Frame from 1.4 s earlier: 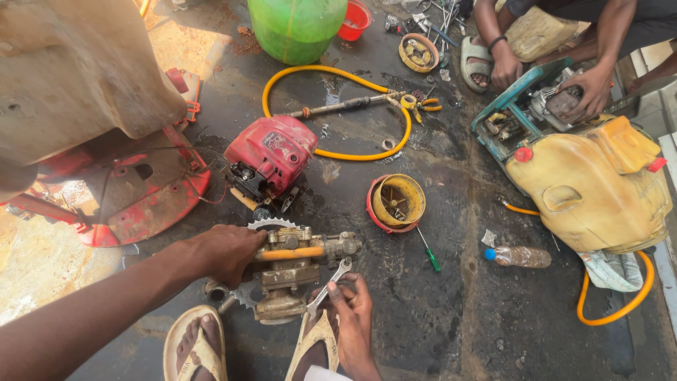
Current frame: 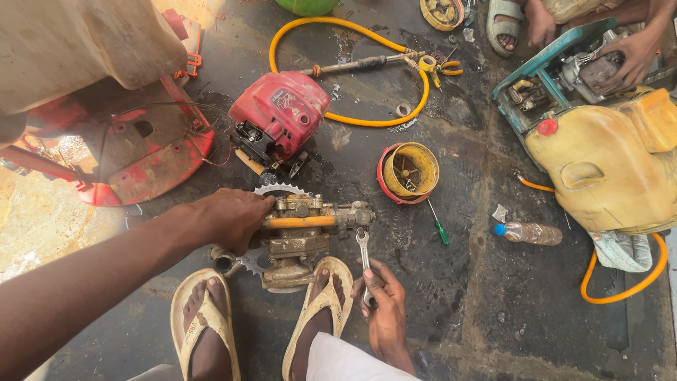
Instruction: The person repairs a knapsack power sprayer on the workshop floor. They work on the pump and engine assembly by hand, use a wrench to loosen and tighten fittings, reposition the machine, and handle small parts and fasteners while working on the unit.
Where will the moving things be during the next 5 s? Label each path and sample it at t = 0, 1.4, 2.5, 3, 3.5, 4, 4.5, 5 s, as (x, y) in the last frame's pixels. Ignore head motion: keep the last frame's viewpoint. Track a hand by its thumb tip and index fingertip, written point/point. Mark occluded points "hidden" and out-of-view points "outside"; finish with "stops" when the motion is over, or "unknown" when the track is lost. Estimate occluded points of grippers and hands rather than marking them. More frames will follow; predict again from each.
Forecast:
silver open-ended wrench: (366, 265) (358, 269) (357, 265) (446, 248) (358, 267) (363, 263) (376, 273) hidden
right hand: (368, 272)/(358, 261) (355, 281)/(346, 270) (359, 273)/(348, 259) (447, 256)/(438, 243) (359, 275)/(351, 263) (365, 267)/(358, 266) (379, 269)/(384, 261) (357, 234)/(364, 236)

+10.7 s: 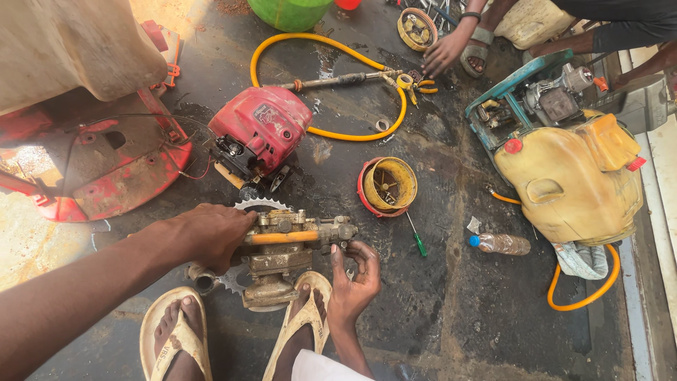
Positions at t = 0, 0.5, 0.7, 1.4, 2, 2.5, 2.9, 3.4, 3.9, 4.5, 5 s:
right hand: (335, 250)/(348, 245) (337, 247)/(344, 247) (337, 250)/(346, 244) (336, 248)/(345, 246) (336, 247)/(343, 247) (338, 248)/(344, 245) (337, 247)/(344, 247) (341, 250)/(346, 242) (338, 249)/(345, 244) (338, 248)/(346, 245) (360, 262)/(368, 254)

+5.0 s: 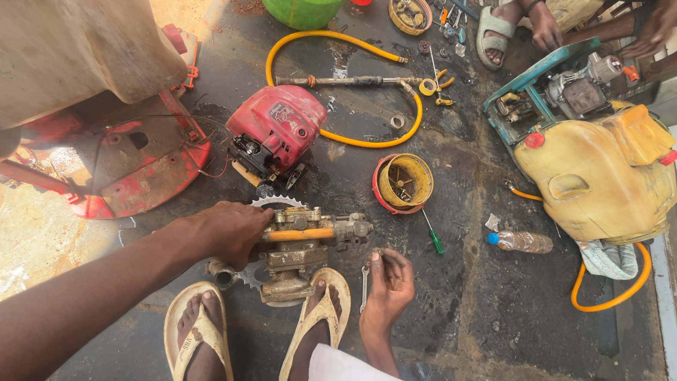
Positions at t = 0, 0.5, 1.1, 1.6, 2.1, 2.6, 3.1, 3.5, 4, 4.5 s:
silver open-ended wrench: (365, 288) (365, 288) (365, 288) (365, 288) (365, 288) (365, 288) (365, 288) (360, 295) (359, 301) (381, 311)
metal pump assembly with orange tube: (295, 247) (288, 249) (286, 253) (283, 254) (277, 256) (280, 254) (279, 254) (279, 252) (268, 255) (273, 254)
yellow strainer cup with small parts: (406, 181) (406, 181) (408, 182) (393, 242) (426, 256) (435, 290) stops
red round lid: (396, 188) (396, 188) (399, 188) (384, 245) stops
left hand: (246, 260)/(260, 223) (241, 259)/(255, 227) (236, 260)/(257, 226) (232, 261)/(255, 226) (227, 267)/(246, 226) (235, 260)/(258, 224) (231, 263)/(252, 227) (234, 257)/(253, 224) (243, 212)/(283, 210) (248, 214)/(291, 212)
right hand: (376, 259)/(384, 251) (385, 265)/(384, 260) (393, 226)/(397, 204) (402, 273)/(383, 279) (421, 279)/(413, 285) (418, 313)/(400, 315) (390, 267)/(390, 254) (353, 309)/(364, 298) (354, 312)/(365, 307) (403, 315)/(396, 310)

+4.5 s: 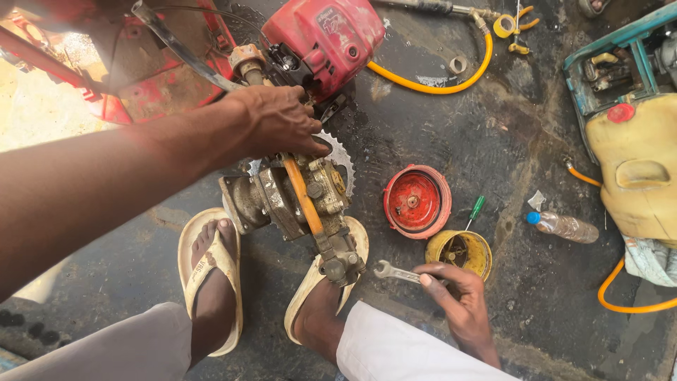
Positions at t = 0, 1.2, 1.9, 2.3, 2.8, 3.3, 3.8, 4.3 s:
silver open-ended wrench: (408, 276) (395, 251) (366, 229) (356, 235) (342, 218) (355, 207) (405, 251) (392, 240)
metal pump assembly with orange tube: (296, 193) (309, 201) (314, 207) stops
left hand: (275, 143)/(323, 149) (267, 225)/(355, 198) (269, 222)/(349, 200) (272, 223)/(347, 196) (273, 226)/(352, 192) (277, 225)/(349, 185) stops
right hand: (426, 282)/(418, 275) (401, 212)/(421, 231) (366, 175)/(382, 183) (340, 134)/(362, 154) (340, 195)/(347, 189) (370, 156)/(376, 149) (444, 231)/(447, 223) (422, 214)/(427, 204)

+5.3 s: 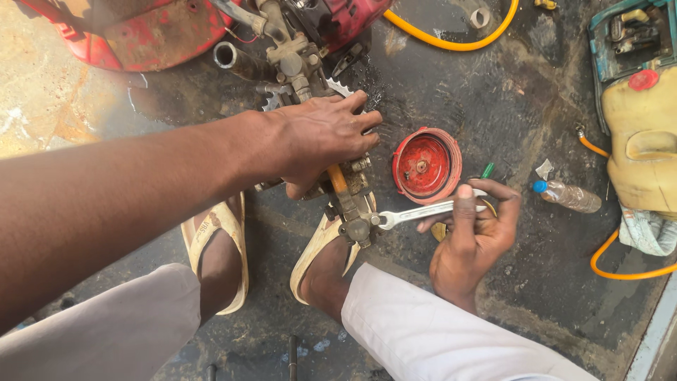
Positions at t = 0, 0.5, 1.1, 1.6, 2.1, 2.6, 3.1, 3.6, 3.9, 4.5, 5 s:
silver open-ended wrench: (432, 210) (379, 176) (433, 206) (412, 188) (424, 220) (412, 228) (415, 222) (401, 215) (408, 212) stops
left hand: (283, 184)/(358, 144) (292, 188)/(376, 151) (287, 185)/(356, 147) (286, 185)/(356, 146) (286, 185)/(354, 150) (286, 184)/(353, 147) (286, 184)/(354, 147) (289, 182)/(356, 141) stops
right hand: (468, 191)/(476, 184) (379, 131)/(384, 120) (472, 185)/(478, 176) (430, 152)/(438, 141) (387, 225)/(394, 212) (381, 225)/(380, 213) (378, 227)/(385, 217) (378, 224)/(372, 210) (375, 216)/(376, 207) (378, 223)/(383, 205) (374, 224)/(372, 210)

